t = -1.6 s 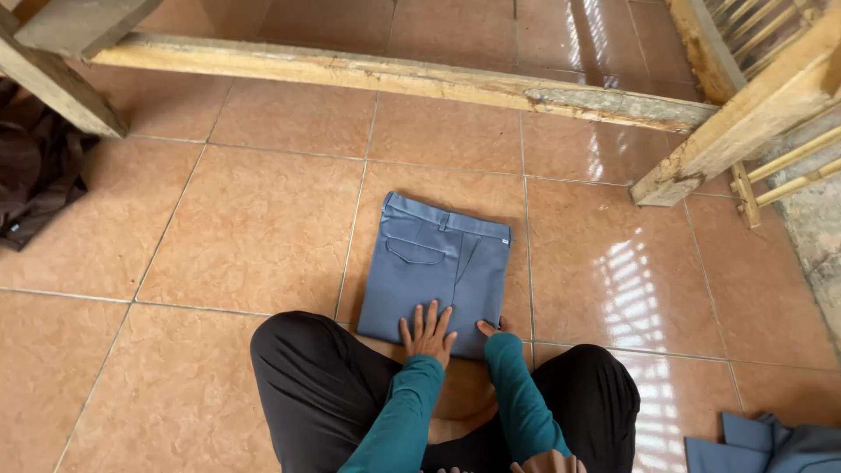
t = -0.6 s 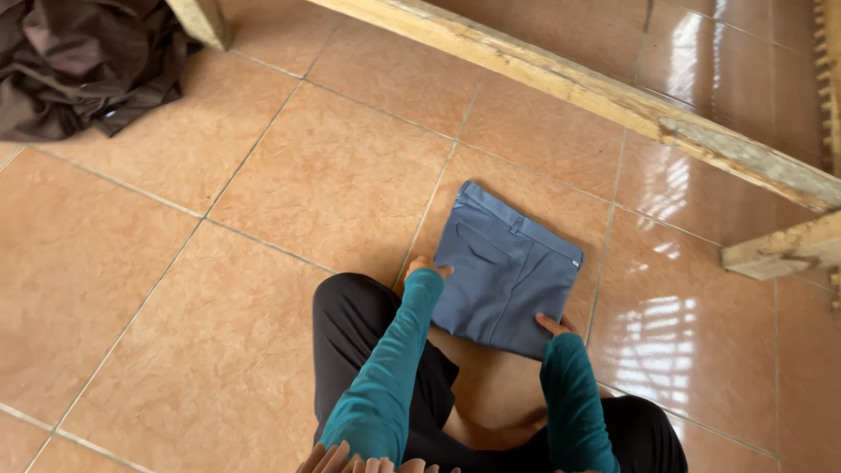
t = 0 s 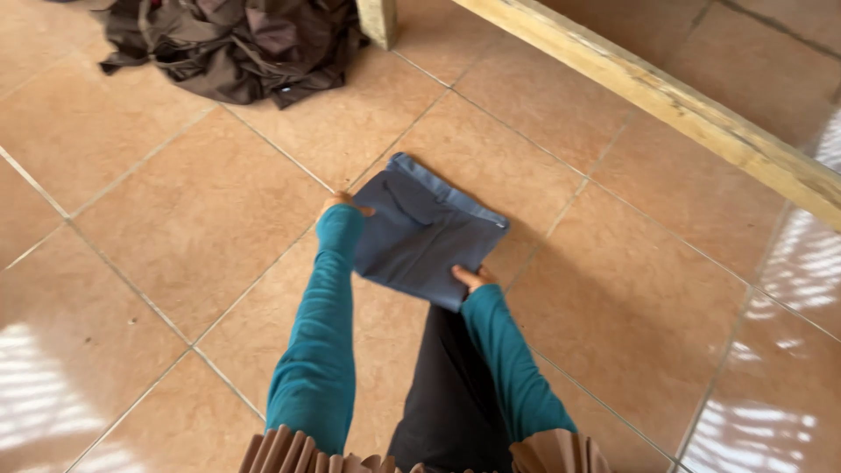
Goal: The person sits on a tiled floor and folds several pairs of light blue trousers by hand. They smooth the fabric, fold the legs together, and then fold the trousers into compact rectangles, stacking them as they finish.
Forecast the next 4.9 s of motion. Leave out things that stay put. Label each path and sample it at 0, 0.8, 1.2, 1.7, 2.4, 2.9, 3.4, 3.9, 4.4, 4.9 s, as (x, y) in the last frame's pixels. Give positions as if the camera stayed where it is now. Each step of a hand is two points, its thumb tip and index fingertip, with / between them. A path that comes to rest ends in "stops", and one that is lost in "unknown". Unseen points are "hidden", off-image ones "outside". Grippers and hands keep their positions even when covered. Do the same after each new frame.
light blue trousers with flap pocket: (418, 236) (340, 271) stops
left hand: (375, 212)/(348, 204) (331, 248)/(304, 229) (395, 246)/(377, 233) (394, 251)/(379, 231) (427, 246)/(411, 228) (447, 243)/(427, 223) (556, 278)/(548, 256) (698, 388)/(698, 365) outside outside
right hand: (449, 264)/(463, 257) (401, 263)/(419, 234) (407, 260)/(411, 236) (400, 251)/(404, 226) (432, 244)/(441, 220) (451, 245)/(463, 223) (556, 283)/(577, 275) (703, 397)/(729, 399) outside outside

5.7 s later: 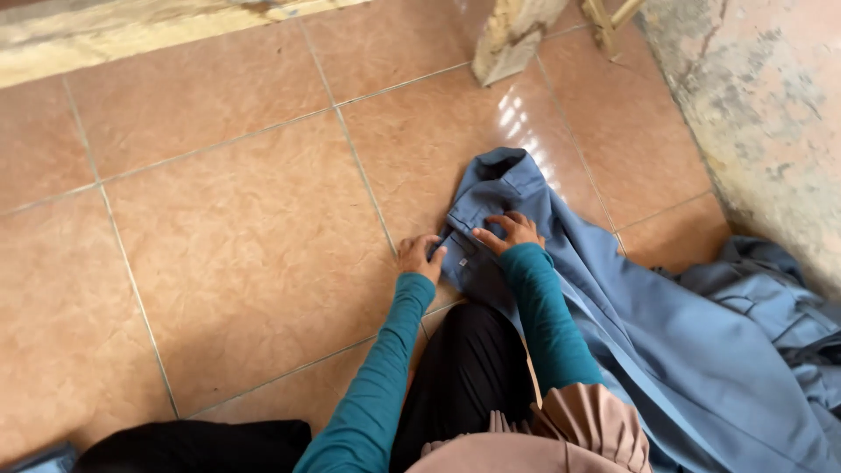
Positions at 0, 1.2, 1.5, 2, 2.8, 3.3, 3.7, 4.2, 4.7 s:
light blue trousers: (644, 335) (523, 260) (424, 240) (245, 290) (172, 329) (188, 309) (61, 326) (181, 313) (186, 300)
left hand: (446, 250)/(435, 239) (372, 250)/(373, 254) (270, 263)/(276, 265) (90, 388)/(88, 425) outside/(50, 374) (135, 349)/(120, 370) outside (63, 410)/outside (254, 359)/(250, 352)
right hand: (471, 232)/(486, 221) (401, 306)/(388, 266) (354, 309)/(327, 287) (265, 361)/(237, 350) (352, 335)/(323, 309) (386, 319)/(356, 298) (427, 168)/(396, 162) (423, 308)/(394, 293) (414, 287)/(431, 261)

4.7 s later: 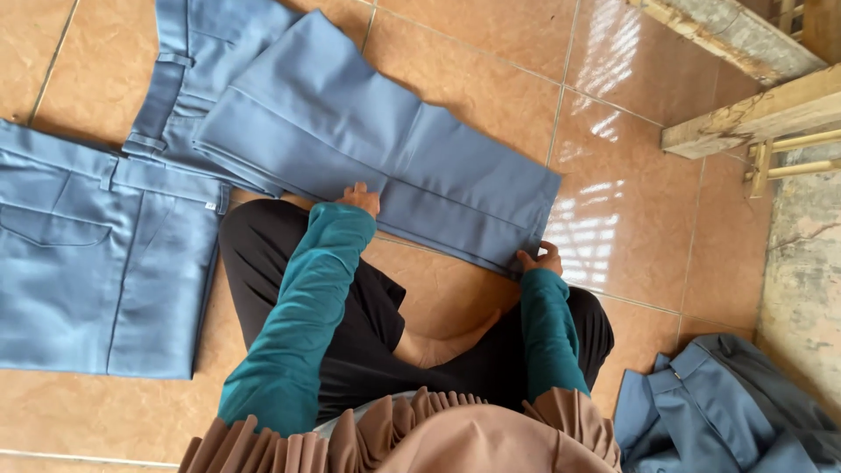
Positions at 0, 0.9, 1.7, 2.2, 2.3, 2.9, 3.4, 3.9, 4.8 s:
light blue trousers: (355, 138) (352, 146) (350, 145) (343, 128) (340, 119) (330, 126) (336, 124) stops
left hand: (366, 221)/(370, 213) (368, 217)/(372, 211) (353, 220)/(357, 223) (391, 147)/(383, 119) (371, 142)/(356, 117) (391, 125)/(384, 96) (392, 110)/(374, 75) (413, 115)/(417, 86) (374, 131)/(360, 104)
right hand: (517, 254)/(541, 244) (540, 248)/(546, 249) (531, 247)/(540, 248) (509, 240)/(533, 242) (507, 239)/(525, 243) (522, 207)/(538, 218) (528, 220)/(571, 206) (500, 175)/(521, 160) (515, 219)/(535, 208)

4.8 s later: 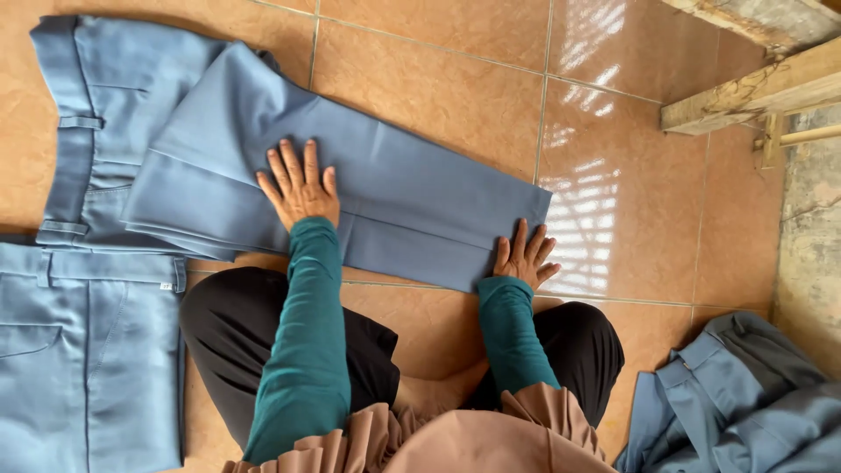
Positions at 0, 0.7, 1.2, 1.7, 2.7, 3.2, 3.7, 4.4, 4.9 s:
light blue trousers: (296, 164) (296, 164) (296, 164) (296, 164) (313, 175) (325, 179) (386, 252) (337, 199) (335, 182)
left hand: (332, 170)/(311, 142) (368, 136)/(368, 107) (479, 195)/(487, 169) (366, 133)/(338, 98) (407, 204)/(386, 175) (403, 213)/(384, 185) (524, 271)/(511, 244) (373, 197)/(391, 200) (360, 235)/(350, 226)
right hand: (503, 239)/(524, 222) (491, 200)/(509, 179) (492, 201)/(510, 181) (495, 203)/(512, 181) (521, 250)/(563, 239) (504, 259)/(524, 252) (710, 292)/(667, 271) (442, 232)/(466, 196) (509, 250)/(518, 235)

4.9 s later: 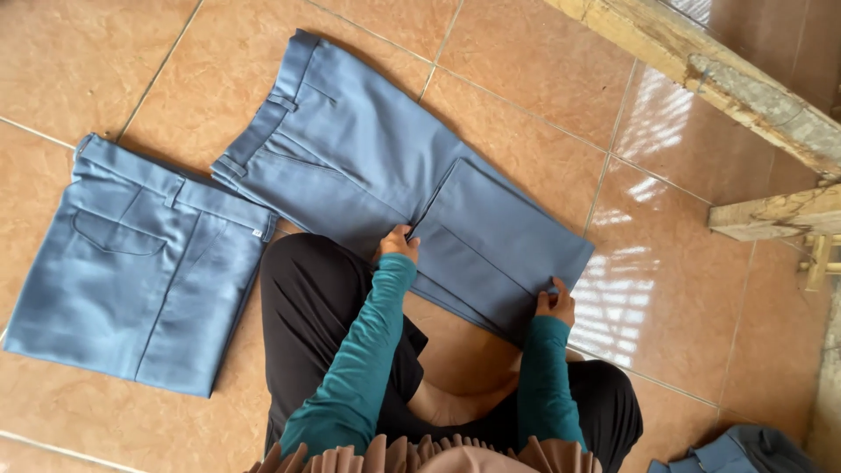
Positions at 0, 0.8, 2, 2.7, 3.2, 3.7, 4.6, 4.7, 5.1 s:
light blue trousers: (407, 191) (414, 196) (416, 195) (417, 194) (417, 194) (417, 194) (417, 194) (429, 208) (459, 235)
left hand: (416, 240)/(408, 231) (392, 254)/(388, 247) (415, 247)/(398, 244) (472, 243)/(473, 219) (472, 221)/(457, 192) (465, 179)/(459, 151) (441, 273)/(433, 239) (435, 278)/(425, 245) (444, 274)/(452, 245)
right hand: (544, 291)/(555, 280) (470, 314)/(475, 309) (471, 321)/(479, 315) (481, 256)/(489, 239) (571, 282)/(597, 278) (562, 239)/(582, 227) (557, 303)/(589, 296) (551, 316)/(576, 310) (612, 335)/(613, 320)

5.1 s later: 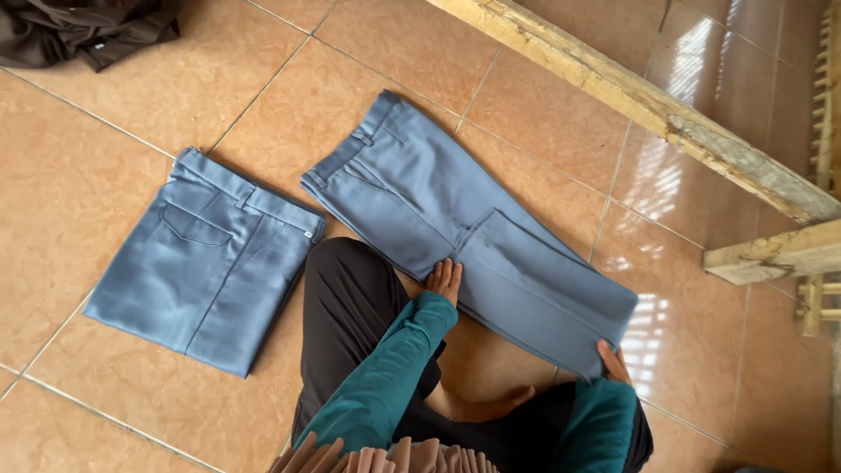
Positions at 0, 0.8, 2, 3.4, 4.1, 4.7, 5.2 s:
light blue trousers: (467, 236) (488, 245) (503, 262) (503, 262) (503, 262) (496, 269) (515, 253)
left hand: (450, 291)/(459, 265) (487, 323)/(481, 331) (487, 283)/(494, 259) (485, 258)/(480, 233) stops
right hand: (601, 341)/(603, 334) (506, 254)/(533, 235) (494, 291)/(509, 268) (512, 234)/(531, 209) (512, 234)/(516, 217) (552, 249)/(558, 245) (565, 230)/(576, 222)

